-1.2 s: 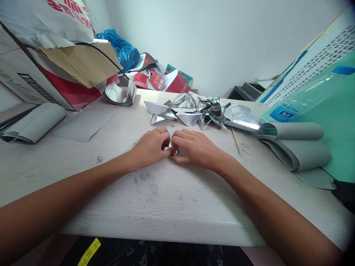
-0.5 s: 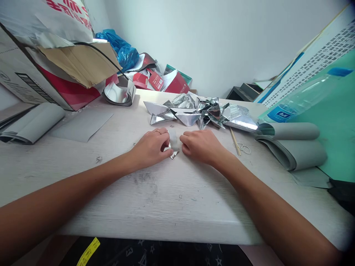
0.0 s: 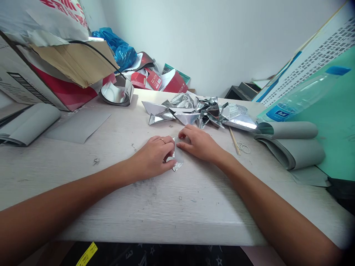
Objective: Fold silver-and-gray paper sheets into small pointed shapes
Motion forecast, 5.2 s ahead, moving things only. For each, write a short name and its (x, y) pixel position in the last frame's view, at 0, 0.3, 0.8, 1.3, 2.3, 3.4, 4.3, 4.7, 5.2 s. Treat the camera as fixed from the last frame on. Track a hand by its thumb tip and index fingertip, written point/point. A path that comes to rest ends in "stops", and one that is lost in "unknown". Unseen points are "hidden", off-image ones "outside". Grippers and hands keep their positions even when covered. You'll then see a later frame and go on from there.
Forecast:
left hand: (174, 160)/(170, 158) (175, 163)/(172, 160) (175, 164)/(172, 161) (175, 164)/(172, 161) (175, 163)/(172, 160) (176, 163)/(172, 161) (177, 162)/(172, 164) (177, 163)/(173, 163) (169, 153)/(168, 157)
right hand: (179, 142)/(180, 139) (178, 144)/(181, 141) (178, 145)/(184, 142) (180, 143)/(181, 144) (183, 141)/(174, 134) (185, 144)/(175, 133) (183, 133)/(178, 132) (188, 142)/(181, 143) (185, 146)/(180, 147)

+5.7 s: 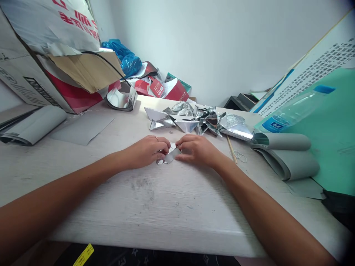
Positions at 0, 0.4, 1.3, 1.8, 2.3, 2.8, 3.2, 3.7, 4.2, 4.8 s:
small folded silver paper shape: (170, 154) (169, 148) stops
left hand: (165, 154)/(167, 157) (160, 148)/(160, 152) (158, 153)/(159, 156) (159, 153)/(160, 154) (156, 146)/(162, 149) (155, 147)/(160, 151) (157, 147)/(161, 148) (156, 147)/(154, 147) (157, 146)/(161, 143) (165, 150)/(161, 142)
right hand: (175, 157)/(178, 154) (172, 154)/(182, 154) (180, 150)/(179, 154) (181, 147)/(176, 151) (181, 148)/(175, 151) (180, 148)/(177, 151) (177, 150)/(180, 153) (176, 148)/(181, 153) stops

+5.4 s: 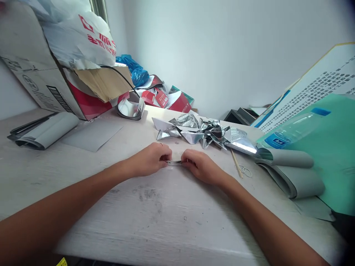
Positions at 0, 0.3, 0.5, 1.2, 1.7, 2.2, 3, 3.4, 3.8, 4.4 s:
small folded silver paper shape: (175, 162) (170, 169) (170, 167) (169, 171) (174, 172) (176, 170) (174, 172) (175, 177) (175, 179) (173, 176)
left hand: (165, 163)/(167, 166) (156, 164)/(163, 173) (160, 164)/(164, 170) (162, 170)/(166, 165) (172, 167)/(171, 170) (169, 165)/(170, 168) (171, 166)/(172, 170) (171, 169)/(171, 172) (170, 173)/(169, 175) (167, 169)/(163, 173)
right hand: (184, 164)/(184, 167) (185, 167)/(179, 172) (181, 172)/(179, 172) (177, 171)/(179, 169) (182, 170)/(184, 169) (183, 169)/(186, 169) (176, 170)/(177, 172) (177, 171)/(179, 173) (178, 173)/(181, 176) (181, 171)/(184, 174)

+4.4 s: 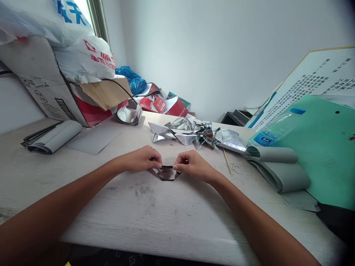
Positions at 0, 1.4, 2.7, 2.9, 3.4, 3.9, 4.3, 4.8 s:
small folded silver paper shape: (167, 173) (165, 157) (196, 140) (192, 142) (188, 149) (187, 149) (199, 137) hidden
silver-and-gray paper sheet: (94, 139) (94, 139) (94, 139) (94, 139) (94, 139) (104, 139) (116, 139) (151, 140)
left hand: (161, 166)/(158, 170) (160, 147)/(149, 154) (112, 130)/(106, 127) (109, 130)/(104, 126) (122, 136)/(110, 135) unknown
right hand: (173, 168)/(177, 170) (172, 154)/(179, 163) (203, 139)/(210, 150) (201, 141)/(209, 151) (198, 143)/(207, 152) (192, 152)/(186, 146) (201, 140)/(205, 142) (203, 132)/(207, 130)

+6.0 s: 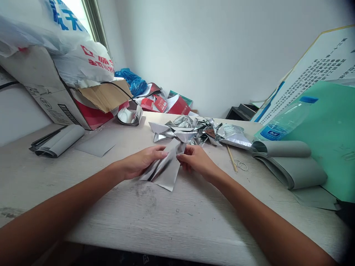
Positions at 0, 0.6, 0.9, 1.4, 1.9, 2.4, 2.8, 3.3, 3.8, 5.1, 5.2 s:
small folded silver paper shape: hidden (201, 151) (200, 152) (203, 147) (201, 137) hidden hidden hidden hidden hidden hidden
silver-and-gray paper sheet: (166, 164) (157, 147) (157, 148) (157, 148) (156, 148) (159, 152) (162, 147) (167, 150) (172, 154) (166, 161) (164, 161)
left hand: (171, 155)/(174, 153) (160, 153)/(163, 145) (161, 153)/(163, 147) (160, 151)/(161, 145) (161, 152)/(161, 145) (162, 154)/(163, 149) (159, 156)/(160, 148) (165, 157)/(169, 144) (168, 156)/(168, 153) (158, 161)/(165, 156) (160, 161)/(167, 159)
right hand: (177, 158)/(179, 159) (201, 147)/(204, 148) (210, 153)/(205, 151) (214, 153)/(209, 153) (203, 136)/(202, 139) (179, 160)/(169, 158) (179, 156)/(177, 159) (180, 152)/(181, 153) (186, 143)/(189, 148) (172, 176)/(173, 171) (171, 173)/(171, 171)

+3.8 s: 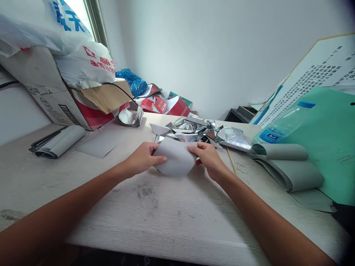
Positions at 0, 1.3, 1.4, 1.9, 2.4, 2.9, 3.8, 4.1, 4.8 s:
silver-and-gray paper sheet: (175, 157) (169, 164) (167, 164) (168, 168) (168, 169) (169, 168) stops
left hand: (170, 158)/(169, 155) (158, 163)/(165, 158) (160, 163)/(168, 161) (165, 163)/(173, 169) (161, 163)/(169, 164) (162, 163)/(166, 158) (167, 172)/(170, 164) stops
right hand: (187, 145)/(190, 150) (173, 178)/(174, 173) (172, 175)/(172, 173) (174, 169)/(172, 167) (173, 175)/(171, 170) (175, 174)/(170, 170) (172, 177)/(174, 171) stops

